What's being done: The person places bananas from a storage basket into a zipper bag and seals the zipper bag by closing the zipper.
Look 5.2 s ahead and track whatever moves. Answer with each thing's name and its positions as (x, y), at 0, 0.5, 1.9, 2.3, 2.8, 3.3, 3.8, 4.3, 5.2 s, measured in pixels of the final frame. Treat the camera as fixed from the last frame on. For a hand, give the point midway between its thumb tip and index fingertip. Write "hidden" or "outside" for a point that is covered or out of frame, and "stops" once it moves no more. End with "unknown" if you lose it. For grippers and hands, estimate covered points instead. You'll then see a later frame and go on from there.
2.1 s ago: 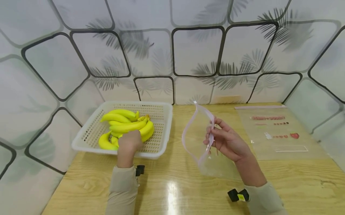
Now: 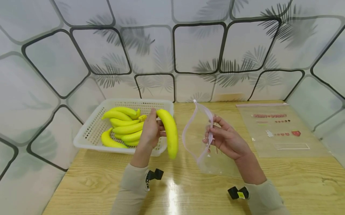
single yellow banana: (170, 128) (169, 136) (169, 130) (174, 128) (183, 130) (186, 132) (189, 134) (192, 134) (198, 131)
left hand: (159, 111) (161, 111) (160, 111) (167, 109) (170, 111) (178, 115) (181, 117) (179, 117) (182, 122)

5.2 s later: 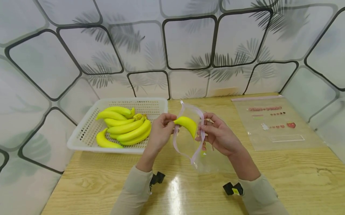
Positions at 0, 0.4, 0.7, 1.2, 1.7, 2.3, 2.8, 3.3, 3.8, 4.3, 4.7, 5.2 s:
clear zipper bag with pink zip: (204, 142) (204, 141) (204, 142) (203, 142) (204, 142) (216, 133) (229, 117) (223, 126) (205, 130) (202, 131) (205, 132) (206, 131)
single yellow banana: (192, 128) (194, 126) (194, 130) (198, 139) (211, 149) (229, 150) (233, 135) (231, 142) (223, 148) stops
left hand: (176, 120) (177, 119) (178, 119) (180, 124) (177, 121) (187, 115) (198, 94) (193, 111) (183, 120) (179, 125) stops
right hand: (200, 123) (200, 122) (200, 123) (199, 123) (202, 121) (216, 110) (243, 82) (225, 99) (206, 116) stops

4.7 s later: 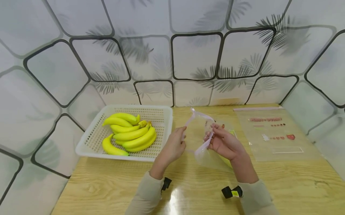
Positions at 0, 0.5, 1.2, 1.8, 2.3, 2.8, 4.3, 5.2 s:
single yellow banana: (227, 159) (227, 159) (229, 137) (230, 138) (230, 139) (230, 139) (229, 138) (227, 138)
bunch of three yellow bananas: (138, 138) (138, 138) (138, 138) (138, 138) (138, 138) (140, 140) (147, 141) (147, 140)
left hand: (185, 134) (184, 133) (164, 124) (144, 126) (142, 134) (138, 138) (149, 142) (149, 141)
right hand: (213, 127) (212, 128) (211, 129) (209, 130) stops

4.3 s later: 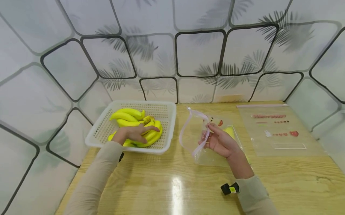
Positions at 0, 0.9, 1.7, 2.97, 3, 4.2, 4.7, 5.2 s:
clear zipper bag with pink zip: (207, 138) (206, 138) (208, 137) (210, 135) (210, 135) (216, 141) (216, 141) (219, 136)
single yellow banana: (230, 133) (228, 132) (231, 132) (228, 154) (228, 154) hidden hidden hidden
bunch of three yellow bananas: (150, 134) (150, 134) (157, 121) (171, 115) (172, 116) (193, 136) (197, 134) (206, 124)
left hand: (153, 137) (153, 136) (158, 122) (173, 134) (173, 134) (189, 149) (190, 140) (199, 129)
right hand: (208, 126) (209, 125) (212, 125) (218, 123) (218, 123) (213, 125) (213, 123) (221, 118)

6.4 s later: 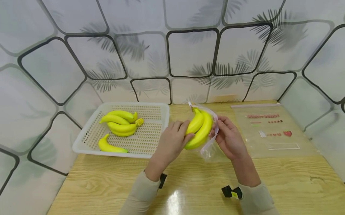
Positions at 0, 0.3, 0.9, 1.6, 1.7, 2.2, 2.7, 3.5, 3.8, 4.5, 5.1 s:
single yellow banana: hidden hidden hidden (221, 149) (221, 149) (223, 152) (225, 154) stops
bunch of three yellow bananas: (198, 129) (199, 130) (197, 131) (199, 130) (200, 129) (201, 130) (202, 132) (202, 136) (202, 137) stops
left hand: (192, 128) (188, 130) (191, 133) (191, 135) (190, 135) (186, 134) (185, 133) (190, 133) (190, 133) (189, 133) (189, 127)

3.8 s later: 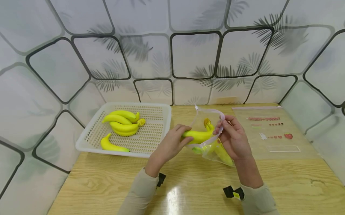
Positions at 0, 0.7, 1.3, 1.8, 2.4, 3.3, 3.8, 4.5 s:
clear zipper bag with pink zip: (213, 138) (213, 138) (213, 137) (223, 131) (225, 118) (216, 125) (216, 126) (219, 130)
single yellow banana: (224, 154) (224, 154) (225, 155) (228, 158) (227, 144) (225, 152) (227, 154) (235, 155)
bunch of three yellow bananas: (203, 137) (203, 139) (205, 139) (220, 139) (225, 123) (217, 133) (217, 135) (220, 137)
left hand: (192, 133) (191, 133) (191, 127) (202, 108) (198, 94) (191, 105) (189, 109) (189, 117)
right hand: (223, 121) (223, 121) (221, 117) (235, 105) (246, 88) (229, 95) (228, 93) (219, 103)

